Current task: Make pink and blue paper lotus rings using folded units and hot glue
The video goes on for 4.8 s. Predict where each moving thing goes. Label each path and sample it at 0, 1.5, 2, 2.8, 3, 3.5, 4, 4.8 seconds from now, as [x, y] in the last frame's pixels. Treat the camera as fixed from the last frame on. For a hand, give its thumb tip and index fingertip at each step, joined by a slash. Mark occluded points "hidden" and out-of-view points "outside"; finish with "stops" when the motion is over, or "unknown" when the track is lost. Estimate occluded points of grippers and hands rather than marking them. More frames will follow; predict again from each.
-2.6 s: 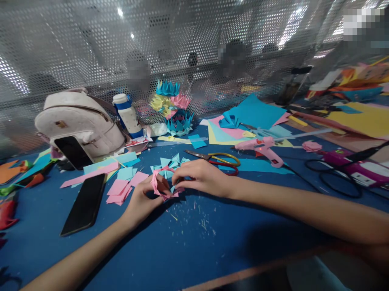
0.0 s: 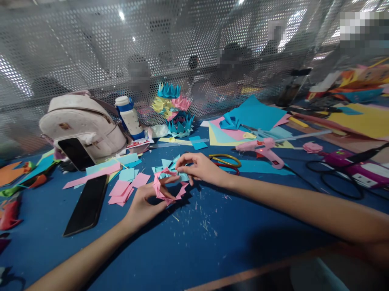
light blue folded paper unit: [183, 176] [181, 176] [177, 172] [173, 193] [173, 192] [176, 189] [176, 188] [175, 184]
left hand: [171, 198]/[175, 202] [171, 199]/[177, 201] [169, 195]/[174, 198] [174, 199]/[172, 200] [172, 195]/[170, 198] [172, 193]/[167, 195] [169, 190]/[164, 193] [168, 187]/[166, 186]
right hand: [176, 170]/[177, 170] [176, 179]/[182, 172] [176, 176]/[180, 174] [172, 194]/[174, 188] [171, 192]/[175, 188] [172, 184]/[175, 186] [171, 182]/[177, 187] [172, 178]/[179, 183]

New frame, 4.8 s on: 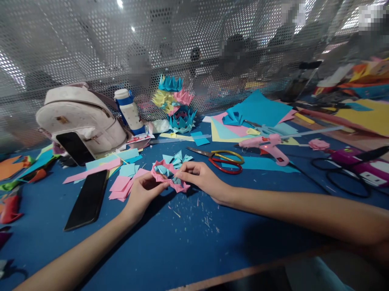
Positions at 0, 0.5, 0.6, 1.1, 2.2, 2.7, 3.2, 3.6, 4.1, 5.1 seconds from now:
pink paper lotus ring: [170, 176] [170, 177] [169, 176] [163, 173] [162, 174] [163, 174] [163, 170] [165, 173] [166, 174] [171, 181]
left hand: [170, 183]/[167, 182] [171, 183]/[167, 183] [171, 183]/[167, 183] [167, 181]/[164, 179] [166, 181]/[160, 182] [168, 181]/[166, 183] [162, 177]/[160, 182] [161, 177]/[157, 182] [158, 176]/[153, 181] [175, 193]/[170, 191]
right hand: [175, 175]/[181, 179] [174, 175]/[181, 180] [174, 175]/[180, 180] [173, 184]/[179, 181] [174, 185]/[180, 184] [175, 185]/[180, 185] [176, 177]/[180, 177] [183, 167]/[180, 172] [180, 184]/[180, 182] [176, 191]/[179, 190]

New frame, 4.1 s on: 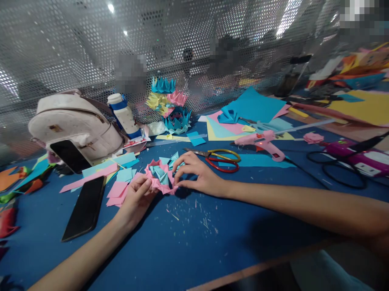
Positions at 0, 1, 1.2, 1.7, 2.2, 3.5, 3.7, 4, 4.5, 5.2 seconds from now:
pink paper lotus ring: [161, 178] [168, 184] [163, 189] [163, 188] [167, 172] [165, 175] [163, 172] [172, 196] [176, 200] [174, 190]
light blue folded paper unit: hidden hidden hidden hidden [169, 179] [167, 189] [169, 190] [182, 201] [184, 203] [183, 198]
left hand: [153, 180]/[150, 185] [172, 196]/[167, 194] [168, 191]/[165, 193] [168, 191]/[163, 194] [159, 184]/[157, 178] [161, 191]/[163, 184] [161, 189]/[161, 189] [170, 205]/[174, 209] [170, 207]/[170, 212] [176, 202]/[174, 205]
right hand: [175, 186]/[176, 184] [173, 194]/[175, 192] [171, 200]/[175, 195] [168, 204]/[173, 198] [176, 186]/[176, 185] [175, 191]/[175, 188] [180, 183]/[178, 183] [192, 192]/[192, 192] [189, 215]/[198, 202] [187, 195]/[187, 197]

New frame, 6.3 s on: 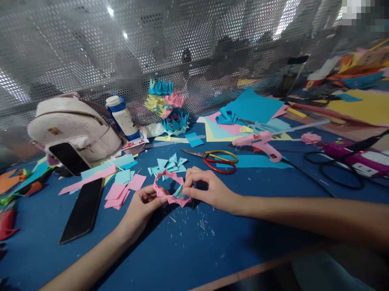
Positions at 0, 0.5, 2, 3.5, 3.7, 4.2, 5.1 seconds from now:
pink paper lotus ring: [171, 189] [182, 211] [187, 222] [185, 218] stops
light blue folded paper unit: [179, 192] [192, 207] [178, 205] [176, 211] [176, 212] [177, 212] [185, 207]
left hand: [169, 196]/[166, 197] [171, 224]/[177, 223] [174, 234]/[176, 236] [171, 243]/[183, 224] [171, 243]/[182, 225] [171, 244]/[182, 226] [171, 240]/[180, 223]
right hand: [182, 191]/[187, 197] [201, 163]/[200, 163] [189, 199]/[197, 206] [181, 201]/[194, 204] [181, 201]/[194, 204] [183, 202]/[193, 205] [184, 207]/[189, 209]

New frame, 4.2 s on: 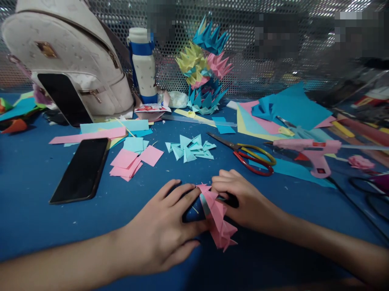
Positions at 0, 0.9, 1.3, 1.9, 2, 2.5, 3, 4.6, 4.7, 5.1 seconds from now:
light blue folded paper unit: [204, 205] [216, 204] [221, 203] [222, 204] [222, 204] [209, 207] hidden [206, 210] [208, 208] [210, 205]
scissors with red and yellow handles: [244, 153] [244, 153] [244, 153] [260, 168] [280, 186] [266, 204] [248, 201] [242, 195] [244, 200] [251, 201]
left hand: [198, 243]/[211, 225] [197, 238]/[210, 221] [199, 240]/[213, 223] [197, 241]/[210, 224] [197, 240]/[211, 223] [198, 245]/[210, 223] [197, 245]/[213, 218] stops
right hand: [210, 195]/[226, 203] [218, 204]/[219, 206] [246, 168]/[243, 169] [278, 177]/[283, 176] [311, 198]/[297, 187] [297, 211]/[270, 192] [268, 207]/[249, 190] [262, 202]/[244, 187] [264, 206]/[247, 190] [272, 207]/[251, 191]

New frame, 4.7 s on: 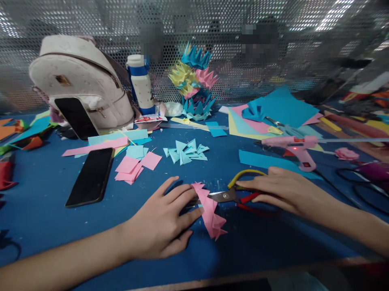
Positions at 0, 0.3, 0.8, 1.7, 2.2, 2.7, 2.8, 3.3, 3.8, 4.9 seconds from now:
pink paper lotus ring: [209, 210] [209, 211] [217, 218] [210, 173] [207, 160] [210, 164] [211, 165] [215, 164] [209, 163] [213, 204]
light blue folded paper unit: [201, 203] [203, 200] [204, 199] [214, 191] [216, 160] hidden hidden hidden hidden [217, 232]
scissors with red and yellow handles: [236, 195] [242, 195] hidden hidden [248, 163] stops
left hand: [190, 231]/[207, 211] [191, 231]/[208, 211] [208, 253]/[221, 233] [190, 167]/[188, 165] [188, 150]/[191, 160] [220, 182]/[213, 181] [221, 183]/[213, 183] [219, 181]/[212, 178] [213, 178]/[201, 177] [203, 188]/[205, 201]

